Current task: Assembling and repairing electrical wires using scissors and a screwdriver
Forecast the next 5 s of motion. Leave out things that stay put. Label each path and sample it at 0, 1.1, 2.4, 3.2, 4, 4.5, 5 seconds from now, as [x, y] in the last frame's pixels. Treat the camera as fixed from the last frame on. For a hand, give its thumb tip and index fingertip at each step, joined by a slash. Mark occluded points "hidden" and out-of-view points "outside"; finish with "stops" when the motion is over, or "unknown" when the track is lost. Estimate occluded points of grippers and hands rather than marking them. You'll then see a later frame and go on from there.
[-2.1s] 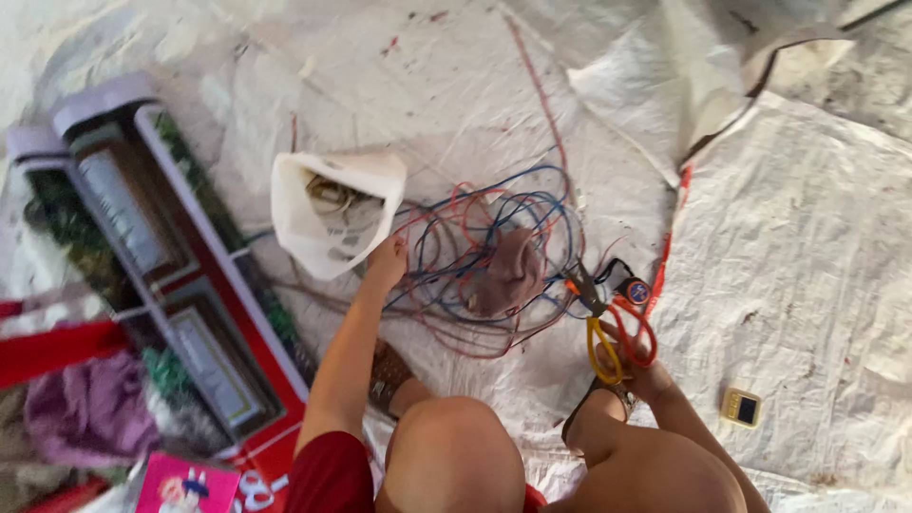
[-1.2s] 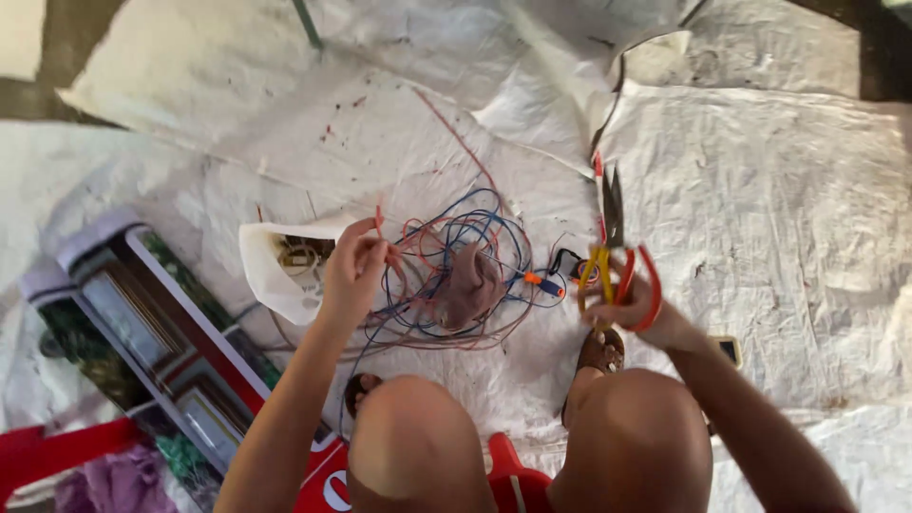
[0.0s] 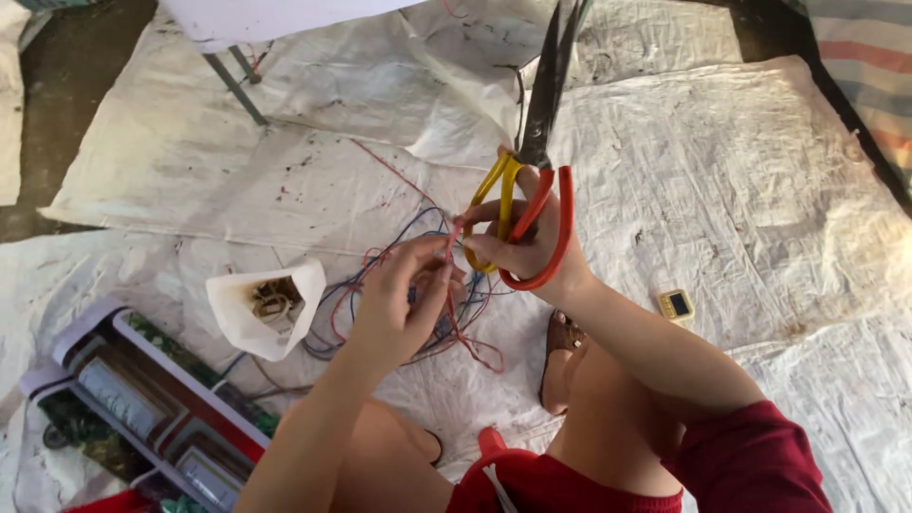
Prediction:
scissors with red and yellow handles: [530, 165] [475, 182] [468, 213] [518, 157] [460, 245] [463, 247] [468, 250]
red electrical wire: [453, 285] [452, 280] [455, 288] [449, 279] [402, 273] stops
left hand: [445, 271]/[452, 244] [443, 237]/[448, 234] [417, 186]/[434, 197] [439, 209]/[451, 202] [366, 212]/[376, 202] [379, 214]/[366, 196] [388, 220]/[391, 211]
right hand: [469, 245]/[504, 171] [450, 245]/[474, 172] [447, 238]/[473, 174] [485, 205]/[518, 133] [491, 318]/[478, 192] [496, 319]/[484, 203] [503, 330]/[487, 202]

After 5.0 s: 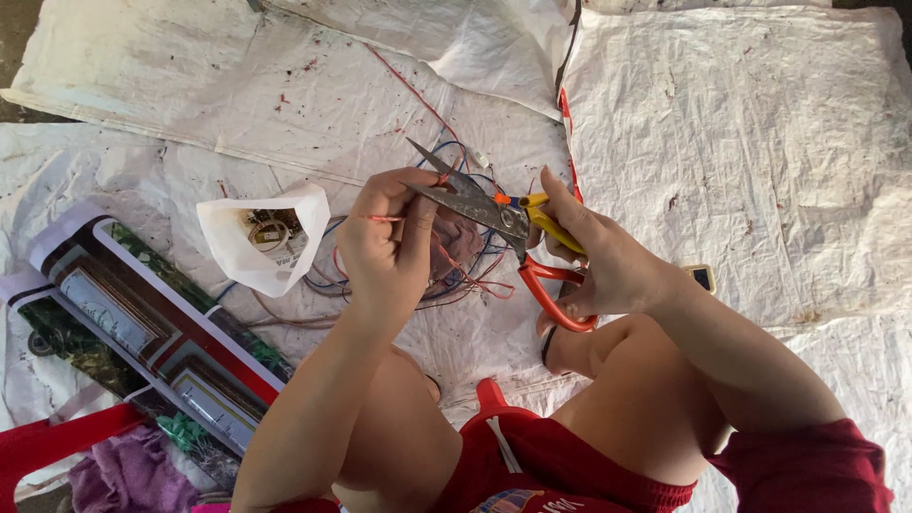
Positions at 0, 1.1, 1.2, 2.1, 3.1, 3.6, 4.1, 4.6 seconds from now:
scissors with red and yellow handles: [516, 225] [533, 239] [533, 236] [539, 238] [533, 243] stops
red electrical wire: [446, 258] [451, 270] [452, 270] [479, 271] [478, 270] [480, 274] stops
left hand: [434, 191]/[438, 179] [451, 210]/[454, 207] [444, 211]/[450, 205] [462, 218]/[470, 210] [471, 213]/[465, 211] [488, 216]/[485, 218] [486, 213]/[479, 217] [489, 216]/[486, 223]
right hand: [542, 319]/[548, 170] [545, 295]/[564, 180] [544, 293]/[574, 178] [536, 295]/[588, 174] [544, 313]/[550, 179] [570, 329]/[530, 178] [561, 327]/[530, 175] [558, 334]/[534, 179]

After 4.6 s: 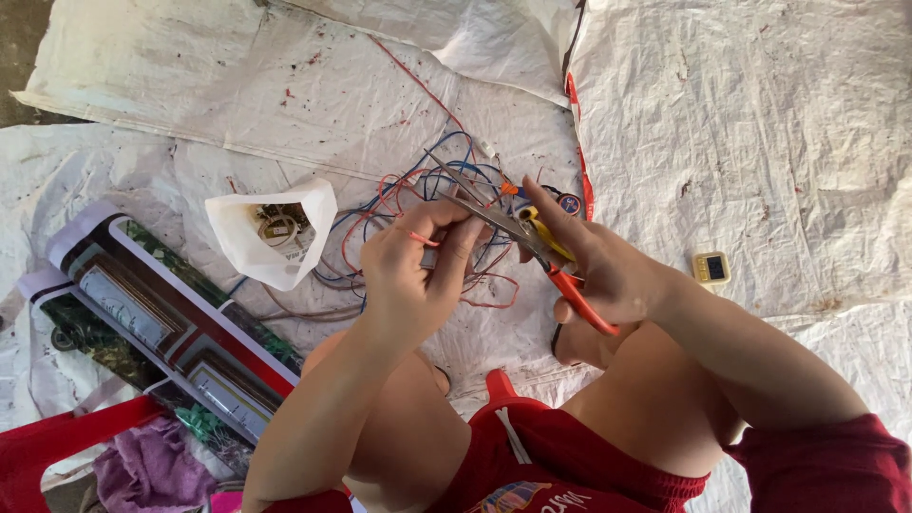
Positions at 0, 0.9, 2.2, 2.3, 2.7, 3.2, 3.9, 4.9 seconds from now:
red electrical wire: [477, 278] [479, 277] [492, 278] stops
left hand: [481, 215]/[478, 223] [476, 210]/[472, 214] [481, 241]/[478, 271] [484, 240]/[478, 275] [477, 226]/[478, 247] [483, 231]/[475, 273] [466, 229]/[462, 266] [460, 233]/[472, 250]
right hand: [556, 334]/[530, 174] [539, 322]/[534, 179] [558, 303]/[543, 180] [555, 305]/[542, 178] [536, 312]/[550, 170] [542, 315]/[554, 177] [542, 325]/[549, 179] [542, 304]/[552, 177]

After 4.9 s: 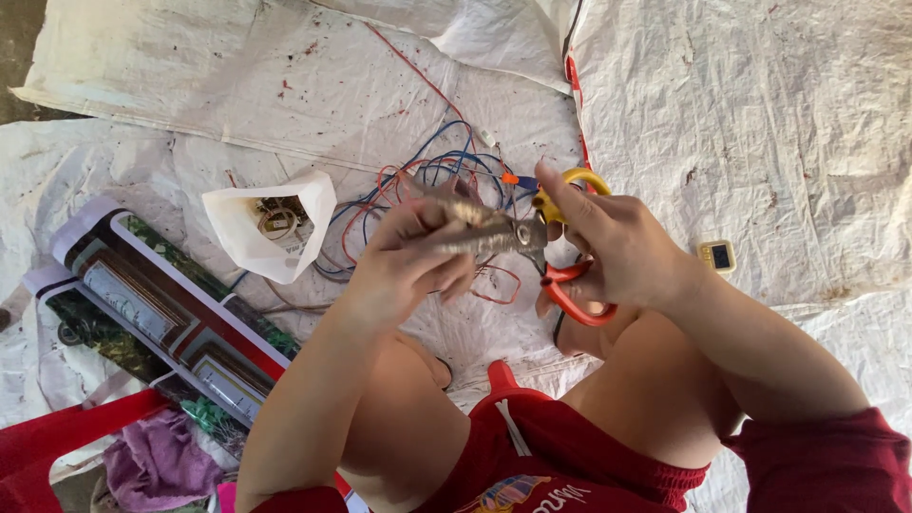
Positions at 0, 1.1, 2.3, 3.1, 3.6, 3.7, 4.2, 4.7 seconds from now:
scissors with red and yellow handles: [530, 237] [531, 245] [532, 245] [527, 244] [526, 244] [526, 246] [525, 256] [529, 248]
left hand: [456, 223]/[468, 241] [467, 232]/[467, 230] [483, 254]/[485, 268] [478, 253]/[492, 250] [480, 248]/[483, 257] [480, 247]/[491, 246] [517, 254]/[456, 268] [514, 244]/[432, 263]
right hand: [542, 296]/[552, 164] [534, 334]/[540, 176] [535, 334]/[535, 184] [531, 321]/[537, 186] [539, 347]/[530, 201] [542, 349]/[524, 198] [553, 351]/[519, 197] [546, 331]/[524, 190]

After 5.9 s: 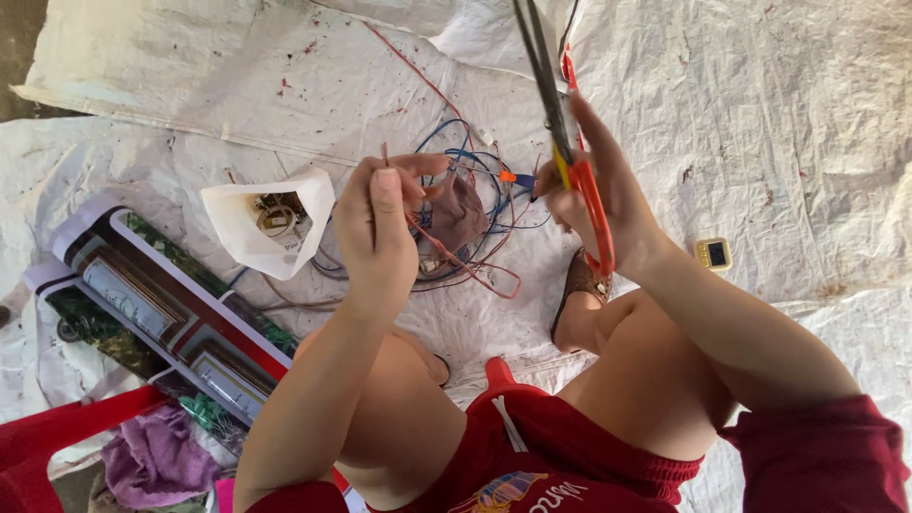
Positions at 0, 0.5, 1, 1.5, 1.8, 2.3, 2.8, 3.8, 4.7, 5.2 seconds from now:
scissors with red and yellow handles: [567, 154] [576, 123] [562, 129] [557, 143] [537, 143] [538, 149] [546, 146] [521, 175] [525, 189] [532, 184]
red electrical wire: [445, 252] [481, 268] [465, 287] [494, 273] [501, 273] [472, 221] [468, 220] [459, 228] [466, 237] [474, 238]
left hand: [387, 172]/[413, 198] [450, 183]/[473, 204] [440, 188]/[458, 174] [448, 193]/[461, 192] [493, 228]/[498, 223] [444, 165]/[465, 160] [448, 143]/[472, 140] [439, 167]/[452, 160] [454, 182]/[449, 187] [466, 182]/[499, 190]
right hand: [558, 185]/[573, 97] [514, 175]/[545, 84] [499, 179]/[529, 94] [503, 196]/[524, 105] [488, 210]/[507, 112] [523, 222]/[537, 113] [534, 273]/[573, 57] [529, 285]/[545, 99] [535, 263]/[553, 111] [533, 241]/[563, 99]

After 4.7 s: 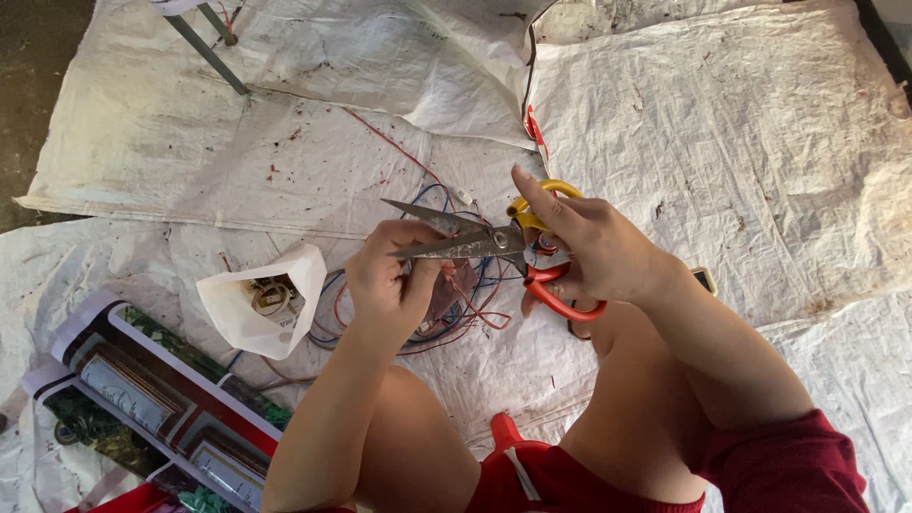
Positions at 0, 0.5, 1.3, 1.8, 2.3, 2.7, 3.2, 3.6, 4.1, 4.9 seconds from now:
scissors with red and yellow handles: [509, 241] [513, 235] [508, 252] [507, 259] [508, 258] [510, 263] [511, 269] [513, 268] [508, 263] [512, 259]
red electrical wire: [459, 291] [467, 290] [461, 307] [460, 310] [456, 311] [455, 315] [450, 319] stops
left hand: [442, 242]/[438, 246] [453, 240]/[484, 244] [449, 271]/[466, 274] [449, 277]/[461, 264] [441, 270]/[463, 289] [443, 276]/[458, 283] [443, 291]/[457, 283] [444, 292]/[453, 280] [444, 289]/[449, 277] [450, 278]/[452, 269]
right hand: [527, 308]/[523, 170] [523, 287]/[531, 160] [526, 329]/[532, 179] [526, 309]/[525, 188] [531, 298]/[532, 186] [524, 294]/[529, 188] [527, 299]/[540, 197] [534, 290]/[554, 179] [520, 292]/[522, 189] [525, 337]/[507, 185]

